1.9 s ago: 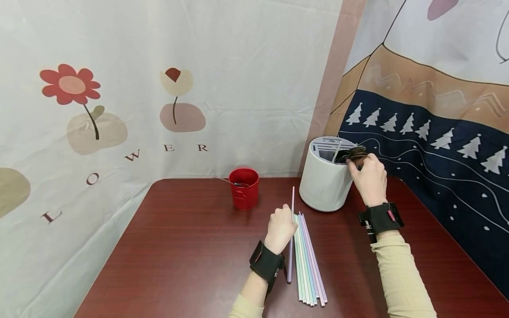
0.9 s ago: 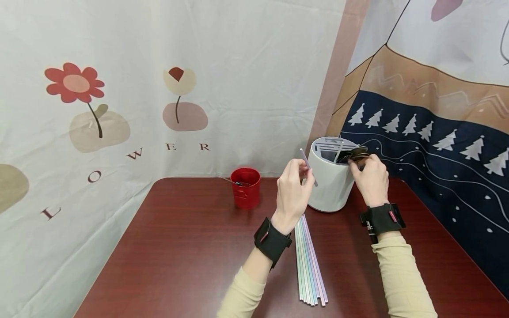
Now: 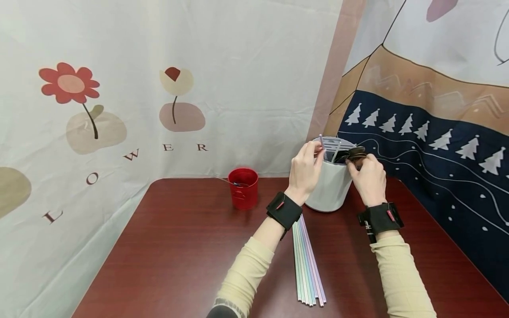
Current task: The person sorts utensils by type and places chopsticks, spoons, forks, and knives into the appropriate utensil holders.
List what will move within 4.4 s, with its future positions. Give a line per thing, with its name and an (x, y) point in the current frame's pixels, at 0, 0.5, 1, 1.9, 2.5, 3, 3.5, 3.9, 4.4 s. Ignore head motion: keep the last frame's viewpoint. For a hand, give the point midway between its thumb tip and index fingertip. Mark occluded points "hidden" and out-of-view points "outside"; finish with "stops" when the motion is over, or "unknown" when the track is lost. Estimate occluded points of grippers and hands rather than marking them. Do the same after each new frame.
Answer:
pale green chopstick: (296, 258) (296, 258) (296, 258) (296, 258) (296, 258) (292, 257) (291, 247) (290, 224) (298, 201)
left hand: (326, 148) (329, 150) (327, 158) (290, 231) (294, 238) (293, 245) (292, 236) (291, 217) (299, 198)

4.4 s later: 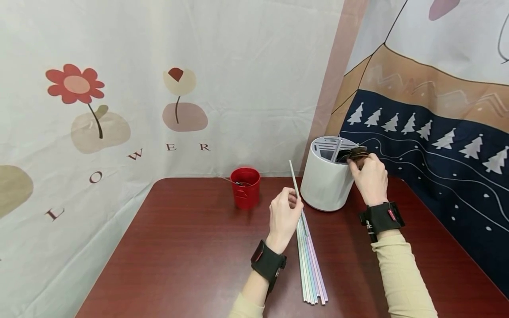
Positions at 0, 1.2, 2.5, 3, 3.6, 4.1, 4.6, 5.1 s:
pale green chopstick: (299, 200) (321, 143) (331, 148) stops
pale green chopstick: (301, 258) (301, 258) (301, 258) (301, 258) (299, 259) (296, 245) (296, 222) (302, 203)
left hand: (300, 197) (323, 144) (302, 215) (296, 237) (300, 242) (298, 230) (298, 207) (303, 193)

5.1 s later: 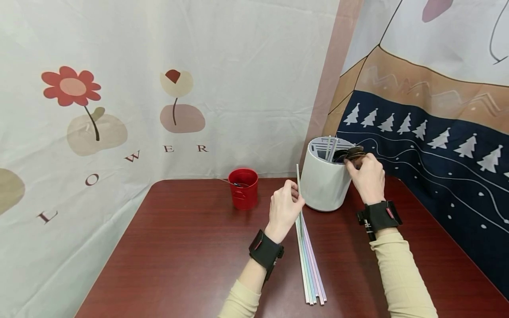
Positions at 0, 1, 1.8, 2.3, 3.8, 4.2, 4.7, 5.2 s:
pale green chopstick: (300, 203) (303, 159) (320, 147) (319, 143) stops
cream chopstick: (301, 260) (301, 260) (301, 260) (301, 260) (300, 258) (298, 257) (297, 229) (301, 194)
left hand: (300, 193) (305, 161) (321, 146) (313, 181) (299, 239) (299, 240) (298, 217) (302, 186)

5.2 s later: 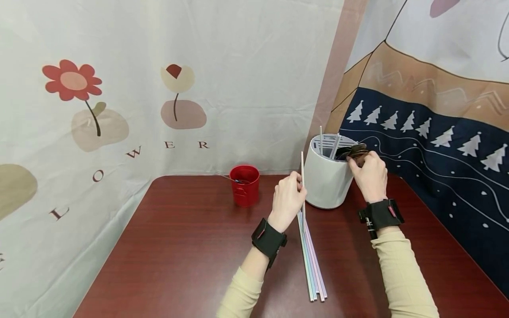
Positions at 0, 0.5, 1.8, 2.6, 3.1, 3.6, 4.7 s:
cream chopstick: (303, 192) (307, 159) (320, 143) (326, 148) (325, 140) (320, 140) (320, 140)
left hand: (304, 184) (310, 159) (322, 143) (330, 148) (329, 150) (317, 180) (303, 237)

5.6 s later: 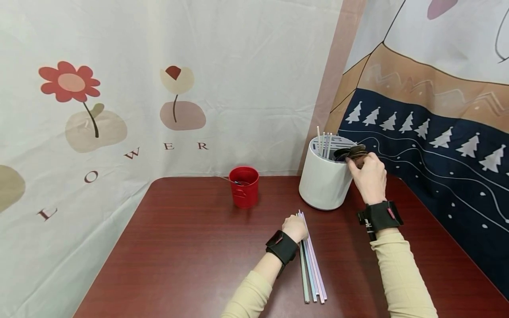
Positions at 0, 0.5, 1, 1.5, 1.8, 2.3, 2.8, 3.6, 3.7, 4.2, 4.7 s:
pale green chopstick: (303, 259) (296, 255) (296, 232) (301, 210) (308, 189) (313, 164) (319, 151) (322, 149) (323, 148) (325, 142) (325, 142)
left hand: (304, 235) (302, 231) (300, 212) (303, 195) (309, 179) (317, 163) (320, 150) (322, 147) (323, 146) (316, 171) (304, 213)

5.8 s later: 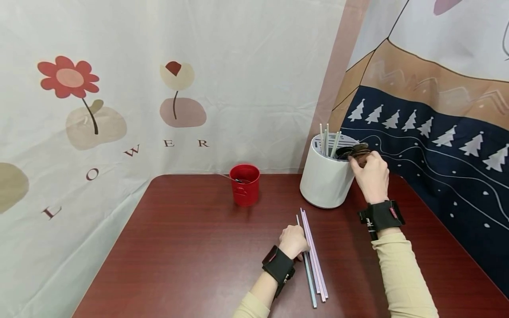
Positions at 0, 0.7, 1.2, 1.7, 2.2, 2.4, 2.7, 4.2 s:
light blue chopstick: (306, 261) (304, 251) (304, 231) (302, 211) (300, 197) (297, 194) (294, 191) (321, 143)
left hand: (306, 247) (306, 243) (305, 224) (302, 208) (301, 198) (299, 196) (299, 193) (324, 144)

